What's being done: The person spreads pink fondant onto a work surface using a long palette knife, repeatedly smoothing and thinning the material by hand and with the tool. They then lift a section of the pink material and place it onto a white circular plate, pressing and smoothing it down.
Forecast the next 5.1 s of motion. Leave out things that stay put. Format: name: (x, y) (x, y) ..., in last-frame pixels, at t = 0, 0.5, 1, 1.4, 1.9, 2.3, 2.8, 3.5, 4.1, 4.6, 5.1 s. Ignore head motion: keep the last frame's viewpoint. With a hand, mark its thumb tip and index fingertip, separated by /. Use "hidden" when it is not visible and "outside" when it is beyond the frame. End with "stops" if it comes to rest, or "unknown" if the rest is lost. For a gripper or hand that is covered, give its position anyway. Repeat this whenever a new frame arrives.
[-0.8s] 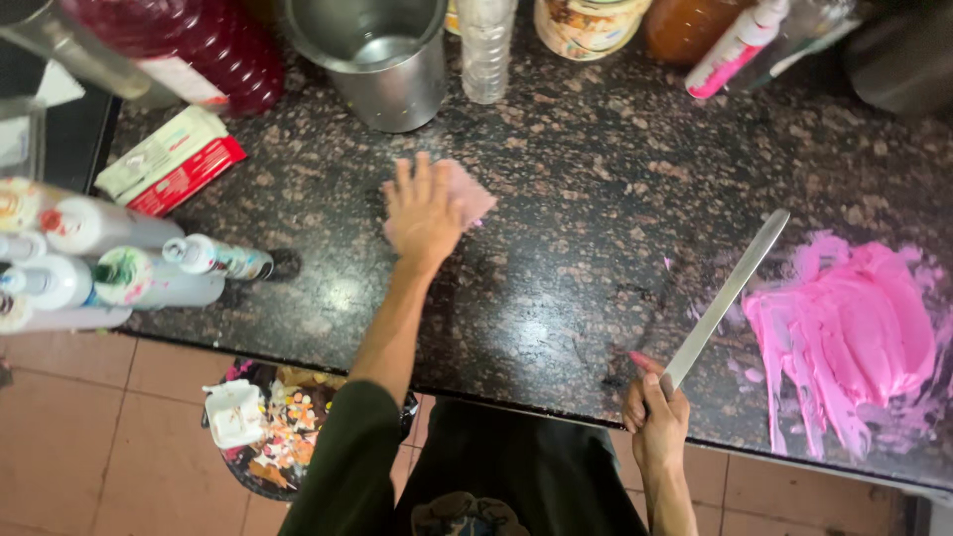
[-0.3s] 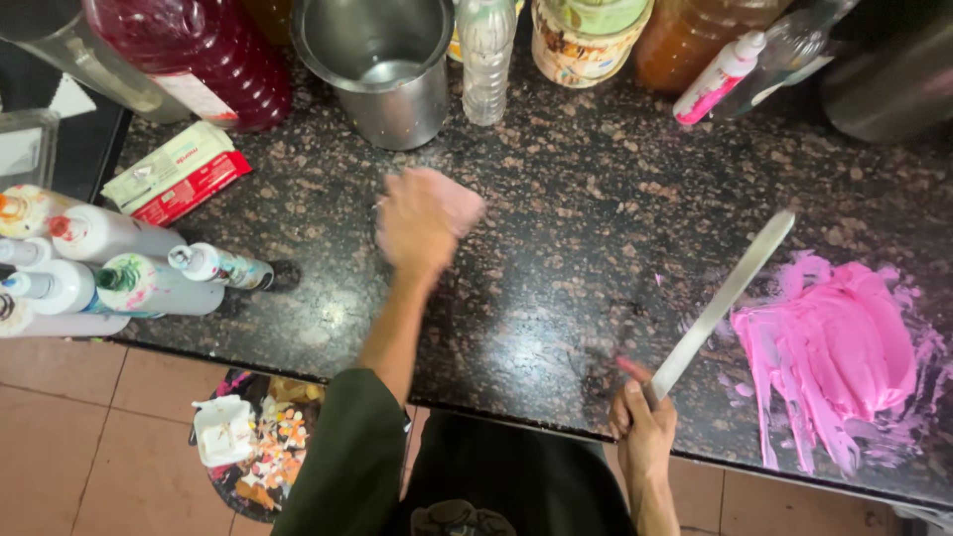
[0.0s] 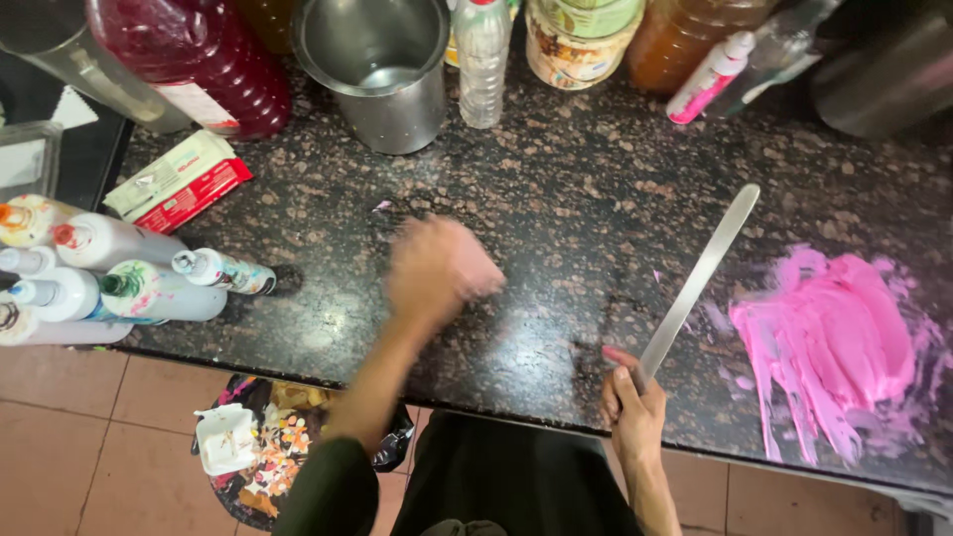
pink wiping cloth: (459, 261) (388, 221) (388, 221) (388, 221) (388, 221) (388, 221) (388, 221) (385, 217) (621, 366) (573, 406) (567, 404)
long metal palette knife: (691, 293) (763, 279) (895, 394) outside (832, 389) (696, 328) (668, 290) (628, 235) stops
white round turntable plate: hidden hidden hidden hidden (634, 485) outside (575, 377) (591, 358) (591, 358) (590, 351) (587, 351)
left hand: (456, 258)/(426, 219) (552, 362)/(558, 345) (656, 412)/(650, 401) (657, 376)/(648, 367) outside/(585, 502) outside (520, 456)/(510, 427) (398, 235)/(384, 220) (565, 350)/(564, 312) (487, 323)/(498, 310) (477, 328)/(496, 316)
right hand: (620, 369)/(606, 354) (672, 358)/(668, 377) (805, 463)/(789, 445) outside (778, 475)/(762, 459) (694, 415)/(678, 401) (665, 388)/(670, 364) (707, 391)/(716, 365) (645, 381)/(654, 325) (547, 411)/(547, 362) (547, 399)/(548, 352)

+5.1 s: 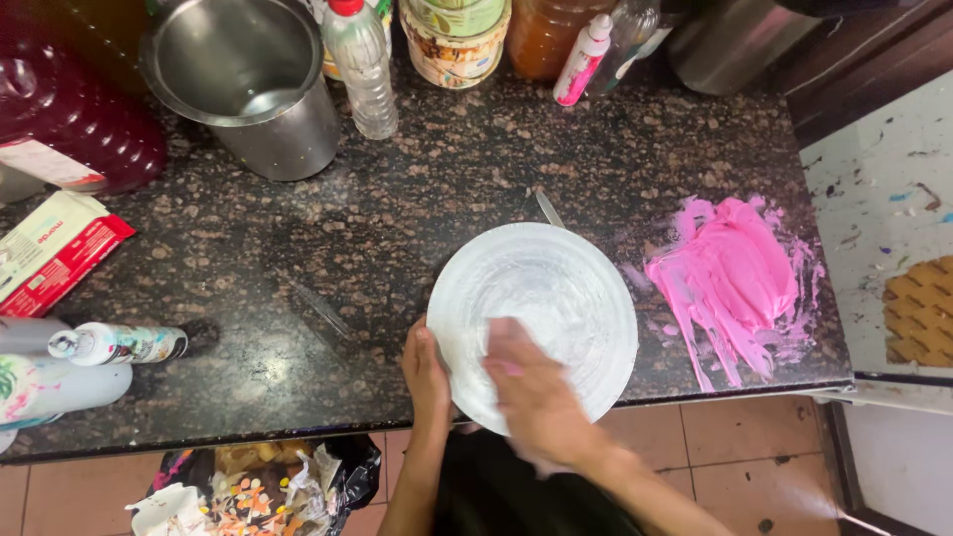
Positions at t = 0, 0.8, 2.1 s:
pink wiping cloth: (521, 380) (545, 362) (455, 356)
left hand: (421, 329)/(438, 314) (500, 386)/(459, 336) (454, 338)/(433, 312)
right hand: (503, 379)/(493, 335) (547, 342)/(539, 308) (621, 323)/(625, 313)

